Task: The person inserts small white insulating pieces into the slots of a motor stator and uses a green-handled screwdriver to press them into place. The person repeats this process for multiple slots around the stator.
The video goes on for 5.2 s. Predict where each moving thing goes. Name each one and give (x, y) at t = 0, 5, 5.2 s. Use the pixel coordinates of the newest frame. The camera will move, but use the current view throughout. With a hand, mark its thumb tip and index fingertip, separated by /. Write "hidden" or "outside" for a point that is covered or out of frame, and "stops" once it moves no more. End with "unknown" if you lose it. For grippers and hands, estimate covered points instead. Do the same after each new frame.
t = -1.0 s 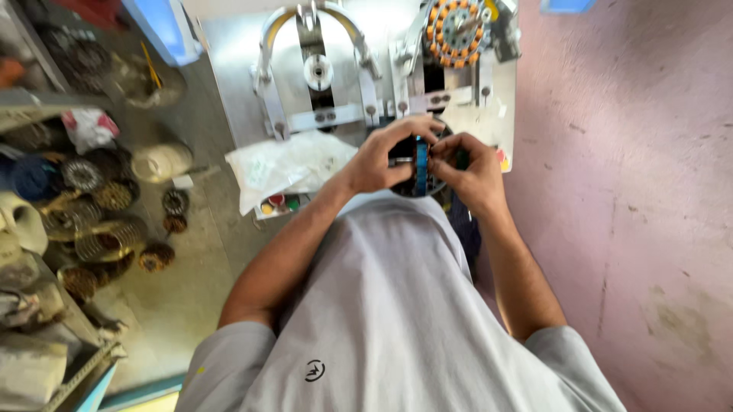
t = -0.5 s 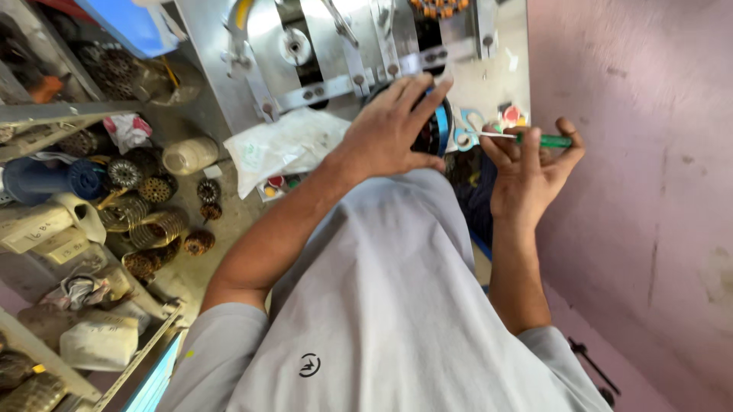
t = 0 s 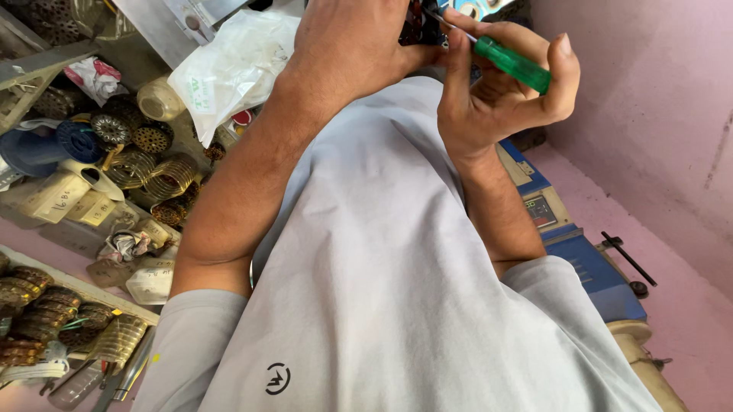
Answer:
blue motor stator with shaft: (417, 18) (370, 65) (350, 87)
green-handled screwdriver: (495, 54) hidden (420, 77)
left hand: (448, 57)/(417, 13) (375, 39)/(376, 24) (369, 62)/(369, 20)
right hand: (462, 27)/(567, 44) (432, 19)/outside (399, 57)/(440, 65)

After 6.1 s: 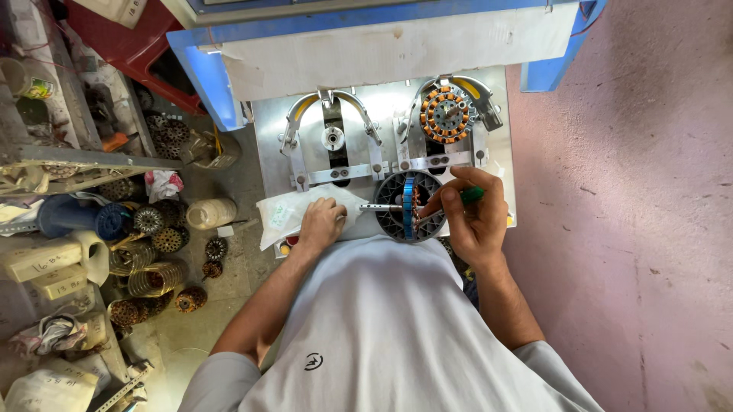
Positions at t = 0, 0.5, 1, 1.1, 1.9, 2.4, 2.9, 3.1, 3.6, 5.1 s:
green-handled screwdriver: (465, 198) (457, 197) (470, 196) (473, 194) (476, 192) (462, 181) hidden hidden hidden hidden
small white insulating piece: hidden hidden hidden hidden (332, 206) (333, 198) (390, 193) (394, 191) (406, 185) (399, 212)
left hand: (344, 217)/(343, 212) (338, 209)/(334, 206) (335, 213)/(334, 211) (338, 213)/(336, 212) (333, 206)/(332, 198) (339, 197)/(335, 193) (386, 197)/(382, 180) (389, 194)/(387, 184) (400, 189)/(399, 184) (390, 216)/(390, 211)
right hand: (448, 189)/(455, 170) (439, 193)/(445, 174) (455, 188)/(456, 172) (457, 185)/(456, 168) (462, 180)/(455, 170) (441, 175)/(445, 163) (401, 202)/(404, 190) (402, 198)/(407, 190) (413, 190)/(416, 180) (404, 215)/(407, 212)

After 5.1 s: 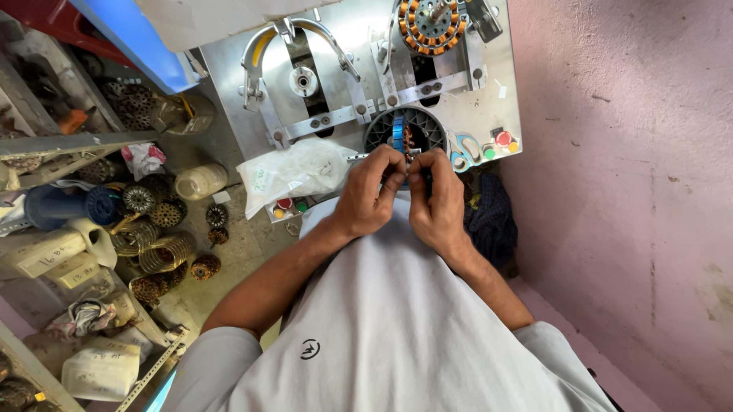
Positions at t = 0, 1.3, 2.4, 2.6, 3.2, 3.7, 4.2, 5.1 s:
blue motor stator with shaft: (400, 140) (402, 157) (412, 165) (414, 164) (410, 168) (409, 166) (407, 160) (419, 155)
green-handled screwdriver: hidden (441, 183) (436, 178) (439, 154) (443, 152) (446, 148) (450, 164) (434, 184)
left hand: (399, 172)/(398, 167) (391, 163)/(395, 131) (398, 160)/(399, 160) (401, 161)/(402, 160) (401, 175)/(410, 146) (404, 171)/(414, 145) (400, 174)/(408, 139) (409, 150)/(409, 148)
right hand: (414, 169)/(417, 165) (417, 165)/(421, 161) (418, 164)/(417, 162) (413, 163)/(415, 157) (417, 161)/(420, 159) (418, 161)/(425, 153) (435, 156)/(442, 132) (428, 177)/(437, 171)

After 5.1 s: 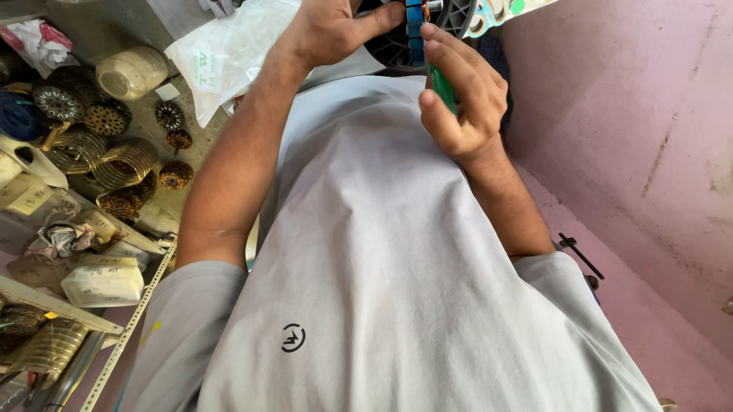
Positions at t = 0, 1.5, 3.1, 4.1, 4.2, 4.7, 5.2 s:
blue motor stator with shaft: (415, 21) (362, 19) hidden (407, 34) stops
green-handled screwdriver: (440, 80) (489, 41) outside (554, 17) (541, 11) (530, 4) (525, 13)
left hand: (400, 15)/(399, 10) (402, 23)/outside unknown
right hand: (430, 65)/(448, 61) (453, 34)/(525, 32) (465, 5)/outside outside outside outside outside

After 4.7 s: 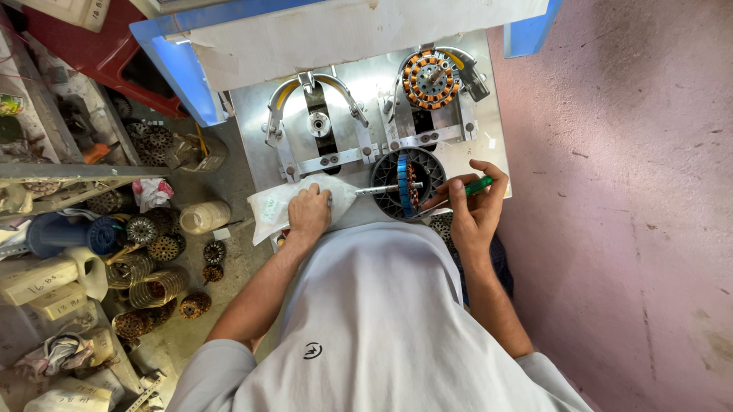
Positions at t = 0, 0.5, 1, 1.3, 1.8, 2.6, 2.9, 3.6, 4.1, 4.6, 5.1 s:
green-handled screwdriver: (467, 190) (465, 193) (460, 195) (459, 196) hidden hidden (441, 205) (438, 212) (440, 210) (440, 210) (430, 212)
small white insulating piece: hidden hidden hidden hidden (340, 186) (408, 199) (413, 195) (413, 197) (414, 192) stops
left hand: (326, 204)/(327, 199) (325, 203)/(325, 198) (329, 199)/(329, 197) (329, 199)/(329, 200) (338, 189)/(335, 183) (398, 203)/(399, 197) (408, 201)/(407, 191) (412, 205)/(409, 189) (419, 212)/(412, 152) (404, 209)/(419, 171) (410, 198)/(417, 178)
right hand: (456, 183)/(472, 165) (452, 185)/(465, 168) (447, 188)/(460, 171) (447, 189)/(459, 171) (410, 206)/(407, 191) (415, 200)/(416, 195) (420, 196)/(423, 191) (420, 200)/(425, 196) (419, 196)/(424, 192) stops

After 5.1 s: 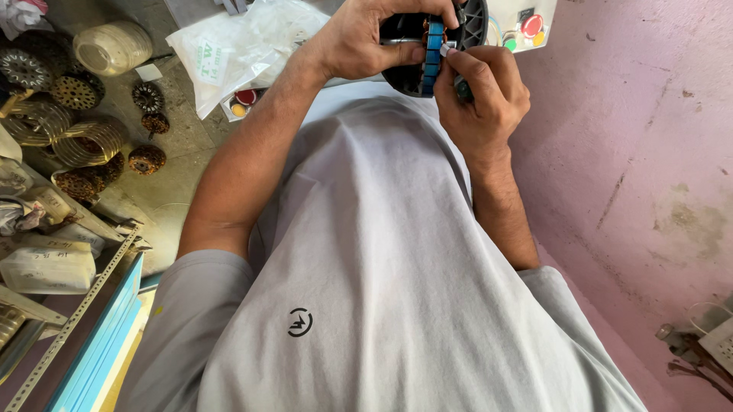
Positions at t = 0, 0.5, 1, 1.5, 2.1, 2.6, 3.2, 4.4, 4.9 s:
blue motor stator with shaft: (433, 55) (428, 55) (421, 58) (400, 70) (411, 68) (428, 84) (463, 41) (501, 27) (466, 72)
green-handled screwdriver: (462, 88) (476, 69) (496, 45) (494, 42) (480, 50) (510, 16) outside outside outside
left hand: (430, 60)/(450, 24) (429, 50)/(446, 28) (425, 68)/(452, 20) (417, 74)/(446, 32) (417, 57)/(441, 23) (429, 76)/outside (441, 86)/outside (457, 74)/outside (440, 122)/outside
right hand: (448, 54)/(451, 53) (444, 57)/(451, 51) (447, 54)/(455, 45) (442, 59)/(456, 48) (442, 59)/(450, 41) (470, 5)/outside outside outside outside

